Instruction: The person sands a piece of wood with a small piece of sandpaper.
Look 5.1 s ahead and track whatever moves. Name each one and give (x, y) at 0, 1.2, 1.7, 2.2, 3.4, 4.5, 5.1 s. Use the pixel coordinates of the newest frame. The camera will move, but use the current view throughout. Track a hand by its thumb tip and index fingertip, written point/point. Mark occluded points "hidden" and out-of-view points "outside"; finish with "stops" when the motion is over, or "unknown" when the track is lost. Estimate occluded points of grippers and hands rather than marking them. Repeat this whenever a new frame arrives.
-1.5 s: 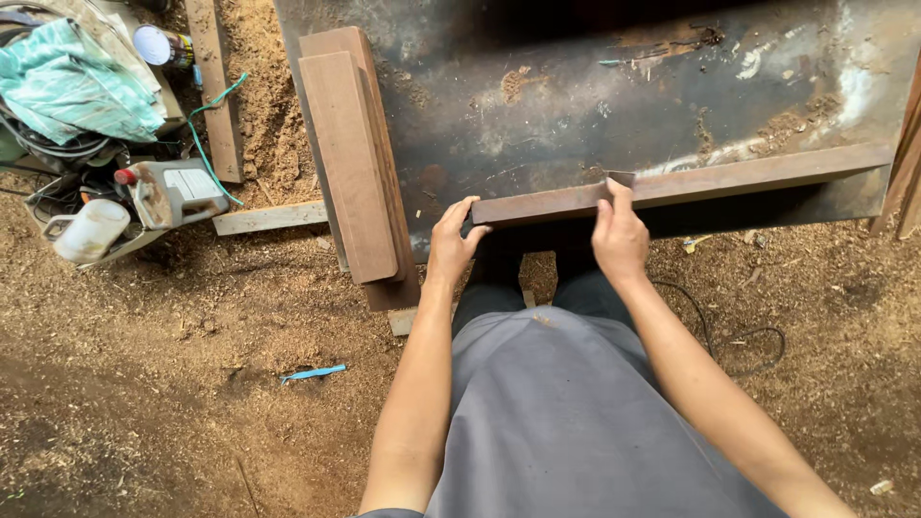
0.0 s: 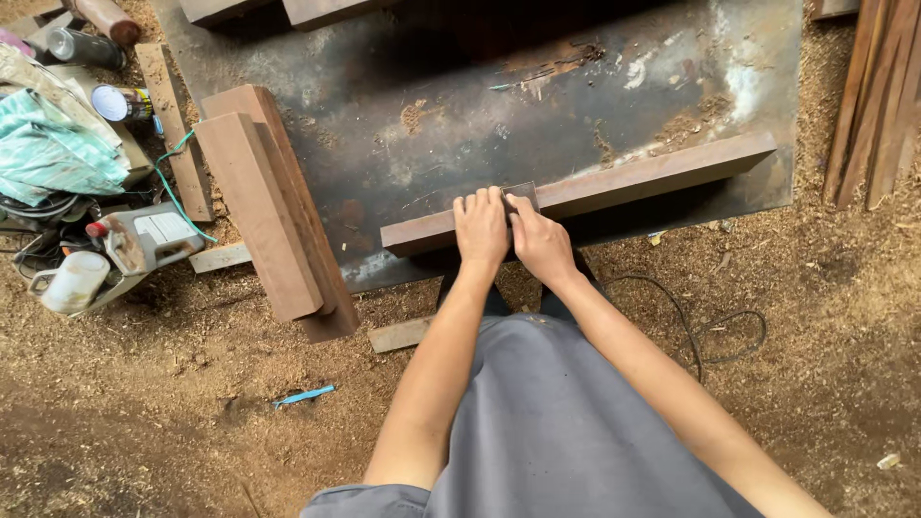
long brown wooden plank: (581, 194) (560, 213) (554, 210) (550, 204) (567, 181) (562, 177) (582, 172)
small dark piece of sandpaper: (521, 197) (585, 194) (625, 186) (656, 169) (694, 144) (635, 139) (553, 165)
left hand: (504, 223)/(491, 196) (551, 222)/(553, 191) (567, 227)/(569, 190) (567, 211)/(574, 182) (645, 188)/(644, 145) (572, 204)/(561, 174) (539, 217)/(532, 176)
right hand: (523, 214)/(521, 196) (582, 209)/(581, 188) (607, 208)/(610, 188) (635, 192)/(641, 170) (689, 158)/(689, 139) (619, 159)/(624, 139) (557, 184)/(554, 162)

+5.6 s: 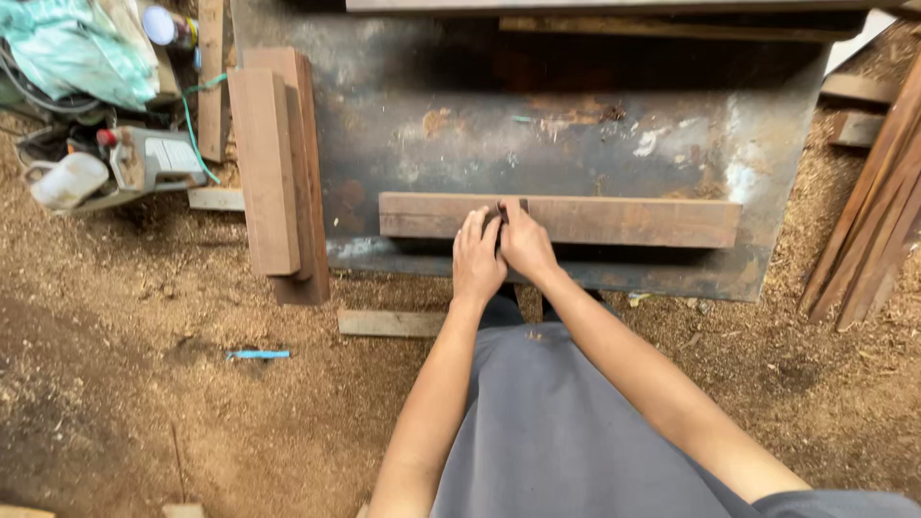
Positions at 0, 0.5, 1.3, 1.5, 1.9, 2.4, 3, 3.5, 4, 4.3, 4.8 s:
long brown wooden plank: (558, 220) (554, 220) (534, 220) (543, 218) (540, 217) (532, 215) (541, 182) (545, 191) (549, 187) stops
small dark piece of sandpaper: (514, 209) (465, 204) (418, 197) (402, 203) (444, 185) (447, 201) (447, 170) (380, 188) (413, 181) (374, 185) (454, 176)
left hand: (502, 252)/(498, 218) (457, 259)/(444, 227) (393, 252)/(378, 223) (391, 255)/(379, 226) (392, 255)/(374, 222) (405, 242)/(401, 192) (407, 197)/(396, 175) (402, 198)/(376, 163) (403, 200)/(368, 165) (400, 196)/(368, 162) (454, 213)/(432, 168)
right hand: (518, 224)/(519, 202) (463, 217)/(467, 197) (409, 218)/(407, 201) (406, 221)/(398, 206) (418, 208)/(417, 193) (435, 217)/(437, 200) (442, 194)/(443, 166) (385, 197)/(380, 178) (408, 190)/(405, 175) (388, 192)/(387, 175) (453, 190)/(453, 172)

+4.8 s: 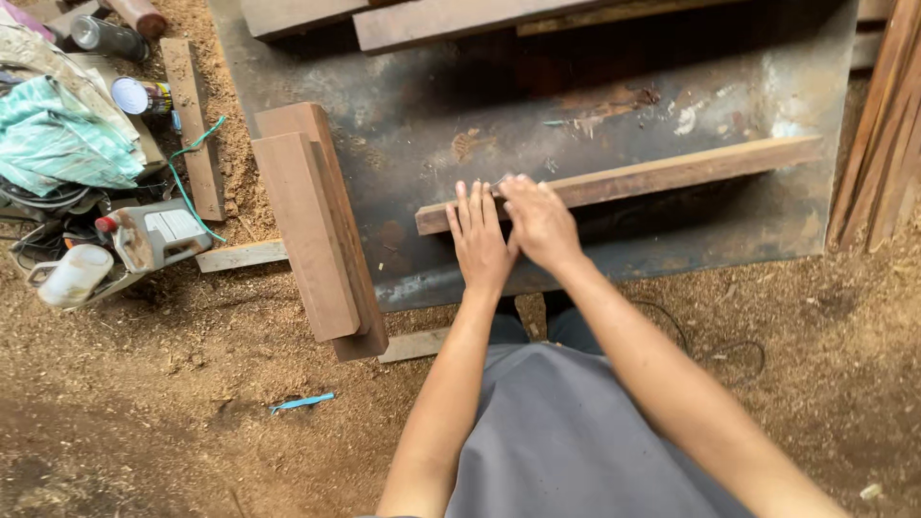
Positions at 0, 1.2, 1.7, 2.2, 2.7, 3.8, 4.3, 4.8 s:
long brown wooden plank: (619, 184) (616, 185) (615, 182) (620, 180) (590, 221) (595, 229) stops
small dark piece of sandpaper: (512, 189) (636, 154) (633, 153) (644, 153) (687, 184) (754, 185) (757, 185) (670, 209)
left hand: (510, 225)/(483, 184) (574, 212)/(589, 170) (575, 208)/(590, 157) (620, 209)/(616, 167) (589, 228)/(603, 203) (646, 235)/(659, 199) (675, 234)/(661, 198) (663, 224)/(658, 196)
right hand: (515, 203)/(510, 185) (641, 174)/(642, 147) (634, 177)/(642, 146) (656, 171)/(652, 152) (682, 199)/(684, 174) (736, 207)/(740, 177) (733, 210)/(740, 178) (682, 235)/(678, 205)

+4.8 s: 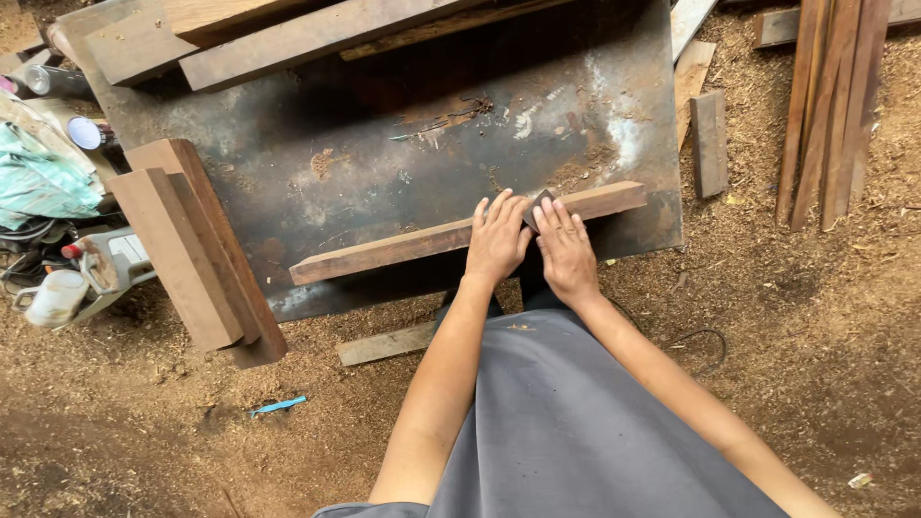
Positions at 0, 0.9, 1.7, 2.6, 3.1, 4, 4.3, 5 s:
long brown wooden plank: (472, 233) (465, 228) (451, 229) (458, 225) (427, 231) (398, 236) (428, 226) (461, 218)
small dark piece of sandpaper: (538, 210) (445, 229) (438, 231) (415, 234) (361, 241) (318, 250) (374, 248) (400, 235)
left hand: (533, 226)/(529, 198) (426, 248)/(409, 217) (414, 251)/(400, 217) (400, 257)/(384, 223) (359, 268)/(349, 247) (317, 262)/(290, 243) (350, 259)/(334, 236) (391, 237)/(364, 213)
right hand: (553, 235)/(546, 205) (462, 250)/(451, 222) (449, 255)/(428, 207) (432, 254)/(403, 211) (380, 262)/(350, 224) (339, 259)/(310, 233) (382, 266)/(356, 225) (417, 255)/(388, 213)

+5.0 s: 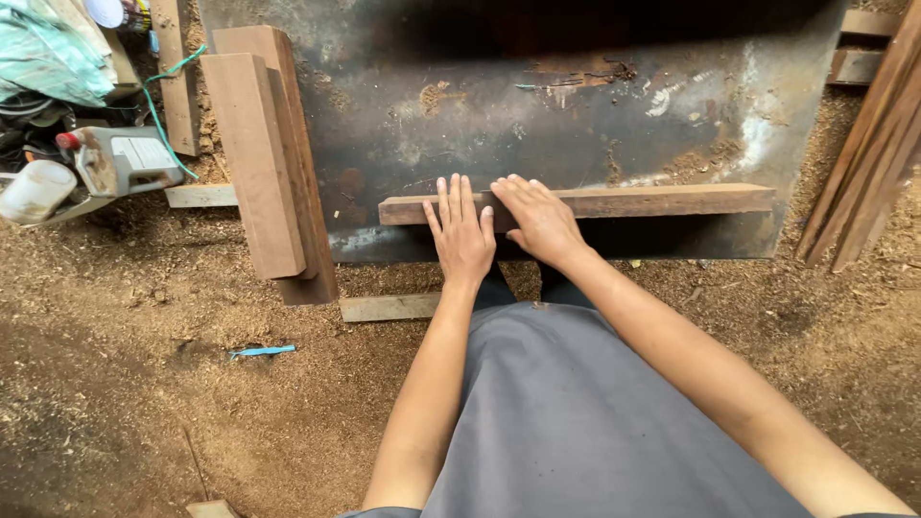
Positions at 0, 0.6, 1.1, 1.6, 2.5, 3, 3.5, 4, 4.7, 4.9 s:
small dark piece of sandpaper: (502, 210) (557, 208) (588, 207) (630, 203) (585, 213) (589, 212) (630, 206) (661, 204) (651, 202) (702, 198)
left hand: (490, 211)/(467, 179) (522, 232)/(509, 189) (537, 229)/(538, 195) (547, 228)/(552, 193) (556, 232)/(560, 198) (560, 230)/(568, 195) (564, 226)/(574, 192) (596, 227)/(594, 187) (596, 224)/(606, 189) (595, 225)/(605, 190)
right hand: (513, 235)/(498, 184) (561, 231)/(554, 178) (593, 232)/(586, 181) (634, 225)/(630, 175) (603, 236)/(599, 187) (607, 235)/(605, 185) (638, 231)/(637, 178) (668, 228)/(664, 177) (663, 226)/(658, 173) (698, 226)/(700, 170)

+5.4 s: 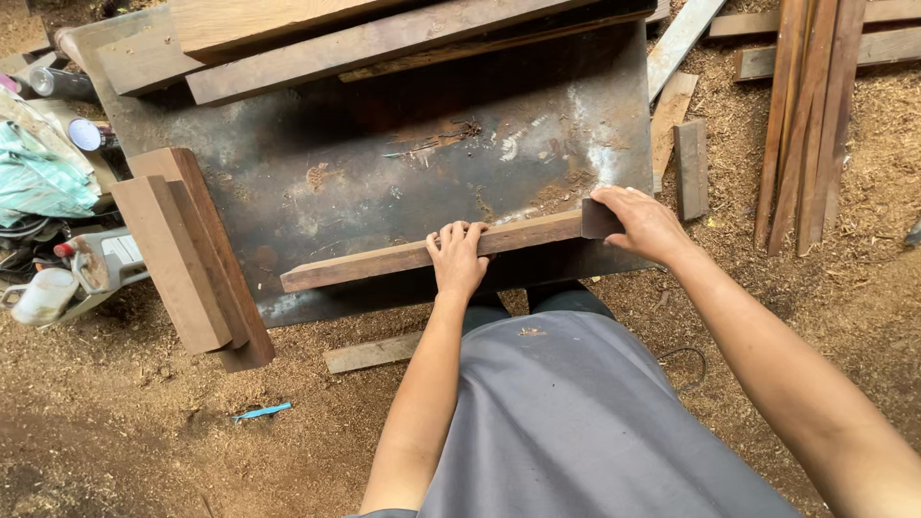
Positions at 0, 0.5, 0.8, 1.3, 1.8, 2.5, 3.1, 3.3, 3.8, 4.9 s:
long brown wooden plank: (458, 248) (460, 248) (455, 242) (440, 237) (433, 241) (445, 249) (436, 248) (437, 241) (432, 237) (429, 255)
small dark piece of sandpaper: (599, 219) (599, 217) (603, 210) (579, 193) (570, 211) (513, 238) (465, 242) (414, 246) (403, 241) (397, 263)
left hand: (481, 261)/(481, 229) (486, 258)/(482, 228) (489, 249)/(481, 220) (489, 239)/(479, 205) (492, 239)/(478, 209) (442, 268)/(433, 239) (381, 274)/(372, 247) (386, 264)/(375, 237) (381, 260)/(367, 234) (379, 286)/(366, 254)
right hand: (601, 243)/(589, 193) (605, 240)/(590, 190) (608, 234)/(594, 186) (586, 223)/(568, 174) (579, 232)/(559, 186) (523, 262)/(503, 215) (471, 265)/(453, 219) (433, 266)/(414, 224) (425, 259)/(401, 217) (415, 278)/(389, 238)

